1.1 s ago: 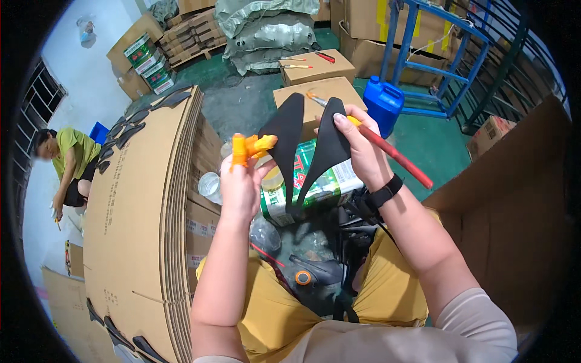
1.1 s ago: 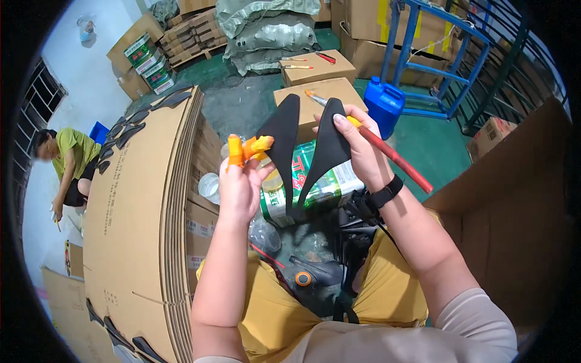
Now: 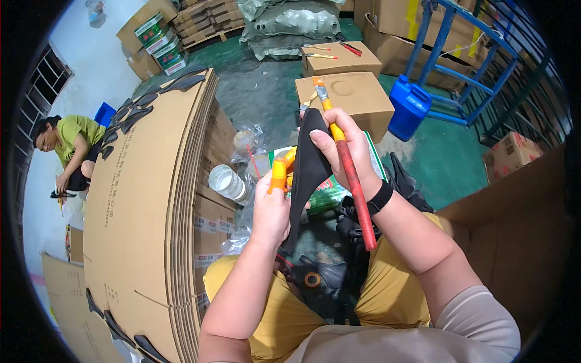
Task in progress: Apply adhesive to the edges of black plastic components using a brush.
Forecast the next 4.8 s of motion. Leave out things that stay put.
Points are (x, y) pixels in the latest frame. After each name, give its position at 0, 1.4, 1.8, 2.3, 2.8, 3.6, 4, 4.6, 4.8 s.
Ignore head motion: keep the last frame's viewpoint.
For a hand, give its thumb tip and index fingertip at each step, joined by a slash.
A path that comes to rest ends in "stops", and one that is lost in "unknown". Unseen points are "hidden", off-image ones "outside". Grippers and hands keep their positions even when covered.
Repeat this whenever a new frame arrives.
black curved plastic piece: hidden hidden hidden hidden (239, 157) (253, 156) (252, 157) (255, 159) (256, 159)
black curved plastic piece: (310, 163) (304, 170) (281, 166) (239, 170) (244, 169) (261, 164) (260, 165) (251, 161) (247, 165)
red and yellow handled brush: (346, 159) (341, 154) (346, 139) (319, 123) (311, 126) (351, 95) (345, 99) (340, 101) (320, 123)
left hand: (280, 164)/(297, 158) (296, 171)/(298, 156) (273, 168)/(272, 154) (235, 171)/(228, 155) (238, 176)/(235, 158) (254, 166)/(252, 146) (251, 168)/(250, 148) (247, 169)/(243, 149) (243, 165)/(238, 146)
right hand: (310, 134)/(319, 129) (298, 148)/(313, 137) (304, 123)/(308, 122) (298, 140)/(297, 141) (288, 151)/(293, 151) (316, 105)/(313, 113) (310, 111)/(307, 118) (309, 115)/(307, 123) (296, 146)/(302, 146)

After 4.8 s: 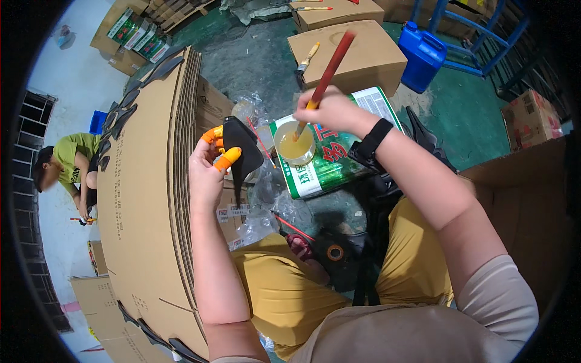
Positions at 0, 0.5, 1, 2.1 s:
black curved plastic piece: (252, 142) (256, 143) (270, 136) hidden
black curved plastic piece: (242, 152) (247, 157) (258, 149) (242, 149)
red and yellow handled brush: (322, 86) (353, 49) (355, 57) (352, 66)
left hand: (238, 152)/(228, 131) (239, 155)/(236, 132) (246, 145)/(247, 121) (228, 136)/(232, 117)
right hand: (297, 118)/(305, 116) (315, 65)/(312, 75) (306, 69)/(304, 84) (302, 90)/(304, 100)

